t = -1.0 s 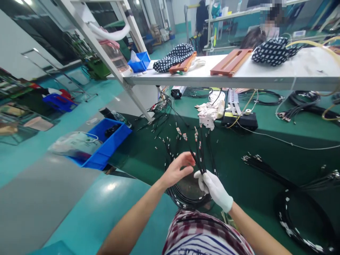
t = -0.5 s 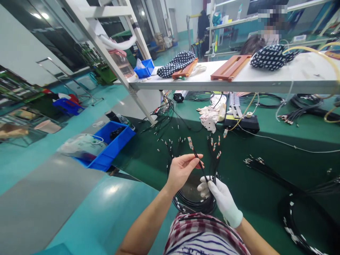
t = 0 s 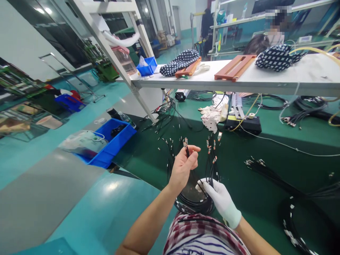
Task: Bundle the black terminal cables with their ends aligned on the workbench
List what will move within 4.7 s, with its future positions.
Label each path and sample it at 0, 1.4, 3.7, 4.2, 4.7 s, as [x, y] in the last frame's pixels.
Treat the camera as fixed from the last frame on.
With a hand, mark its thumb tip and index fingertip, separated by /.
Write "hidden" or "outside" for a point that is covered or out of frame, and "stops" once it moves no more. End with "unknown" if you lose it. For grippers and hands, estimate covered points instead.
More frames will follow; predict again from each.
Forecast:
bundle of black terminal cables: [208, 188] [209, 188] hidden [231, 202] [248, 215]
left hand: [197, 153]/[199, 150] [208, 159]/[210, 161] [177, 150]/[184, 164] [181, 148]/[183, 150] [225, 176]/[220, 183]
right hand: [203, 182]/[198, 185] [205, 178]/[206, 173] unknown

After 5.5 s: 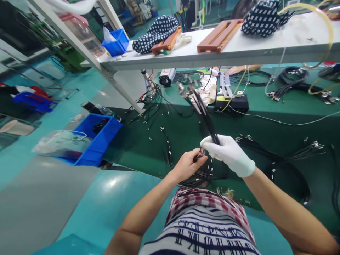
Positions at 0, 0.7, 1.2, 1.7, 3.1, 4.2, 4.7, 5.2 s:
bundle of black terminal cables: [214, 142] [210, 139] [201, 142] [216, 141] [193, 138] [187, 136] [184, 133] [182, 133]
left hand: [208, 157]/[202, 161] [204, 157]/[200, 153] [191, 148]/[190, 152] [175, 132]/[175, 137] [189, 125]/[192, 125] [181, 124]/[185, 128] [174, 116]/[180, 128] [175, 120]/[179, 127]
right hand: [202, 142]/[203, 145] [196, 144]/[195, 143] [194, 146]/[194, 150] [205, 143]/[205, 148] [189, 145]/[191, 141] [182, 146]/[187, 148] [178, 143]/[182, 151] [173, 152]/[176, 147]

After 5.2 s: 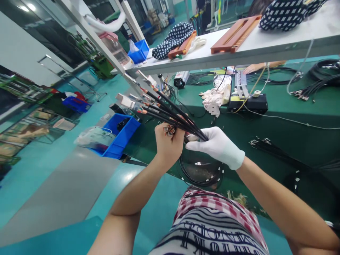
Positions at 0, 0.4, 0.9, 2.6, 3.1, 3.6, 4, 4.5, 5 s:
bundle of black terminal cables: [194, 130] [183, 136] [186, 150] [330, 185] outside [318, 187] [312, 183] stops
bundle of black terminal cables: [201, 183] [201, 183] [201, 183] [201, 183] [201, 183] [201, 183] [201, 183] [207, 189] [200, 176]
left hand: [188, 118]/[191, 125] [144, 94]/[161, 110] [126, 92]/[137, 113] unknown
right hand: [185, 148]/[187, 144] [190, 151]/[191, 148] [206, 143]/[207, 146] [272, 191]/[273, 173] outside/[332, 196] outside outside [222, 192]/[219, 187] [205, 176]/[203, 172]

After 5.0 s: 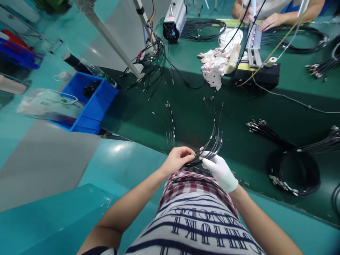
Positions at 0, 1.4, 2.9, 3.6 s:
bundle of black terminal cables: [195, 157] [198, 169] [227, 177] [240, 191]
left hand: [196, 158]/[195, 157] [198, 174]/[196, 175] [250, 131]/[248, 126] [284, 149]/[283, 156]
right hand: [202, 160]/[200, 154] [223, 122]/[214, 128] [227, 152]/[225, 159] [256, 153]/[237, 150]

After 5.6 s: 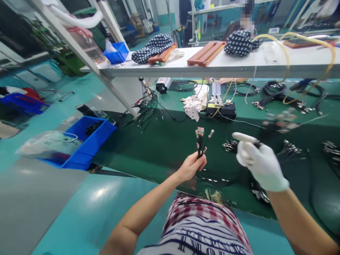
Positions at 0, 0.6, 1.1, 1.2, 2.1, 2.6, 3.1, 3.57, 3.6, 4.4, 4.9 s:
bundle of black terminal cables: [226, 181] [226, 176] [229, 176] [230, 177] [226, 175] [245, 176] [235, 185] [220, 189] [219, 187] [209, 185] [211, 182]
left hand: [205, 155]/[203, 163] [214, 160]/[215, 165] [216, 154]/[216, 158] [217, 155]/[219, 159] [220, 162]/[215, 167] [201, 140]/[210, 147] [227, 159]/[224, 165] [223, 141]/[217, 131] [228, 144]/[221, 133] [206, 132]/[205, 137] [192, 125]/[193, 125]
right hand: [236, 142]/[229, 133] [215, 148]/[210, 142] [217, 149]/[217, 150] [223, 145]/[223, 146] [210, 155]/[212, 152] [262, 132]/[251, 142] [224, 143]/[224, 143] [215, 147]/[220, 160] [211, 149]/[219, 162] [210, 160]/[201, 165] [219, 165]/[215, 171]

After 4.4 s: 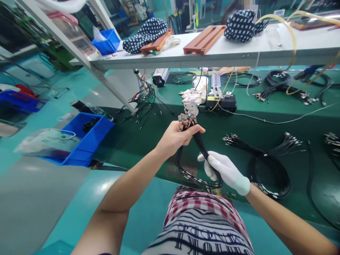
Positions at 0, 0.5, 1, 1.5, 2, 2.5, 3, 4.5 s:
bundle of black terminal cables: [207, 181] [209, 177] [190, 170] [199, 165] [188, 173] [183, 176] [183, 173] [178, 129]
left hand: [203, 126]/[203, 132] [188, 120]/[190, 119] [235, 130]/[232, 130] [190, 156]/[189, 156] [178, 150]/[178, 150] [172, 152]/[172, 152] [172, 151]/[172, 151] [152, 115]/[153, 110]
right hand: [208, 155]/[200, 160] [218, 160]/[213, 165] [184, 155]/[184, 158] [193, 139]/[191, 147] [201, 155]/[202, 149] [202, 154]/[205, 149] [202, 153]/[204, 147] [169, 116]/[171, 113]

